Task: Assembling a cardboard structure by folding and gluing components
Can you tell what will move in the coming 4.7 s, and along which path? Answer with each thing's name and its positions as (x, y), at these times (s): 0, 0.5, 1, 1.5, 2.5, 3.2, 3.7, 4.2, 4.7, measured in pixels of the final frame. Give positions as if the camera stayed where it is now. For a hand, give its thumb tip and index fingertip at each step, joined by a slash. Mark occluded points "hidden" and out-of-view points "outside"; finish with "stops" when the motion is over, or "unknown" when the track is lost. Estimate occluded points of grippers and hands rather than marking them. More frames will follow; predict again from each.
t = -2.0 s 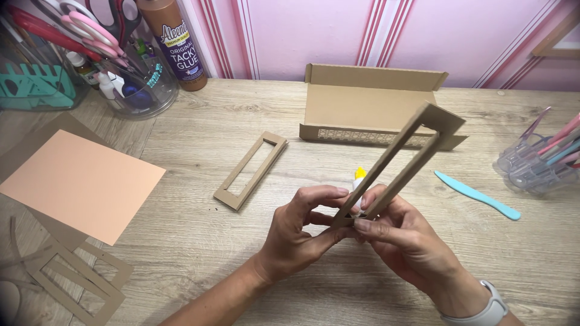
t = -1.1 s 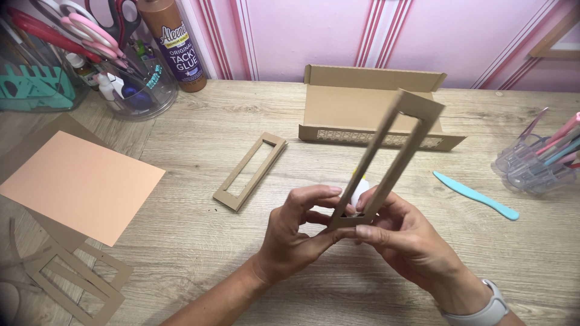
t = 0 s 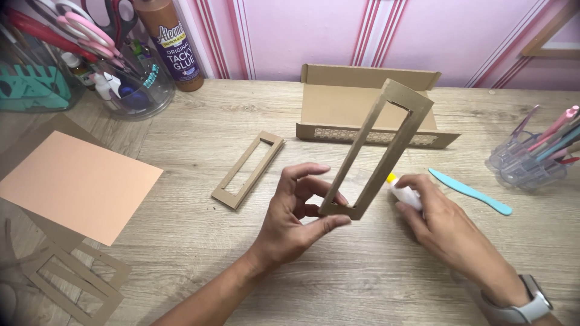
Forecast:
folded cardboard window frame: (375, 151) (368, 156) (380, 167) (413, 208) (412, 243) (409, 232) stops
small white glue bottle with yellow tip: (406, 193) (561, 157) (534, 165) stops
left hand: (349, 223)/(326, 171) (344, 219)/(323, 169) (347, 220)/(327, 169) (335, 207)/(324, 171) (344, 211)/(337, 203) (347, 214)/(346, 186) (347, 214)/(345, 185) (348, 219)/(346, 184) (348, 218)/(348, 190)
right hand: (398, 205)/(399, 189) (553, 156)/outside (369, 231)/(369, 199) (366, 211)/(359, 202) (354, 215)/(351, 208) (352, 212)/(355, 208) (353, 215)/(354, 211) stops

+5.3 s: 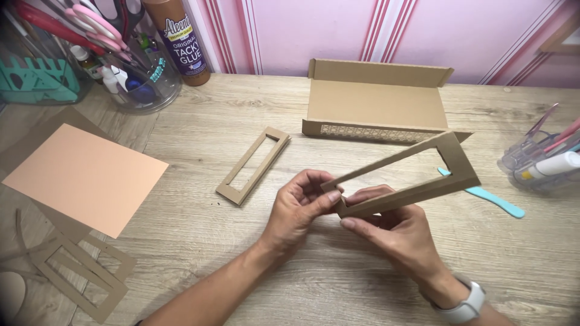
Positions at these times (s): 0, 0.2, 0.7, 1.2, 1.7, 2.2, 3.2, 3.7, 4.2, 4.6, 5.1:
folded cardboard window frame: (399, 177) (404, 186) (384, 191) (384, 181) (395, 166) (384, 160) (395, 166) (386, 151) (391, 159) (390, 161) (396, 176)
left hand: (337, 198)/(332, 181) (343, 208)/(335, 181) (343, 205)/(331, 175) (346, 210)/(331, 179) (346, 213)/(359, 205) (346, 211)/(358, 205) (350, 215)/(329, 184) (353, 214)/(356, 198) (352, 209)/(355, 202) (349, 214)/(325, 173) (345, 213)/(324, 186)
right hand: (346, 224)/(350, 205) (347, 220)/(355, 212) (356, 215)/(356, 205) (353, 217)/(358, 202) (359, 215)/(362, 201) (357, 216)/(363, 198) (360, 214)/(366, 198) (358, 216)/(362, 192) (358, 216)/(363, 192) (359, 218)/(369, 193) (358, 219)/(368, 195)

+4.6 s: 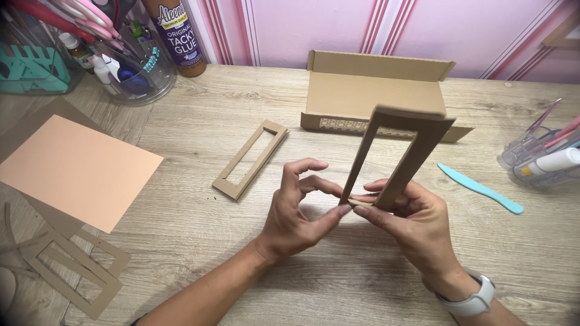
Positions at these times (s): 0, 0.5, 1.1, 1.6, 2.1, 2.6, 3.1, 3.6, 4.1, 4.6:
folded cardboard window frame: (392, 157) (398, 172) (396, 176) (395, 175) (394, 173) (394, 172) (396, 181) (400, 163) (395, 159) (388, 163)
left hand: (350, 210)/(325, 168) (345, 209)/(324, 182) (348, 211)/(323, 182) (347, 211)/(323, 184) (347, 210)/(322, 183) (346, 210)/(323, 183) (347, 209)/(324, 183) (336, 205)/(349, 204) (349, 201)/(353, 197) (352, 203)/(354, 202)

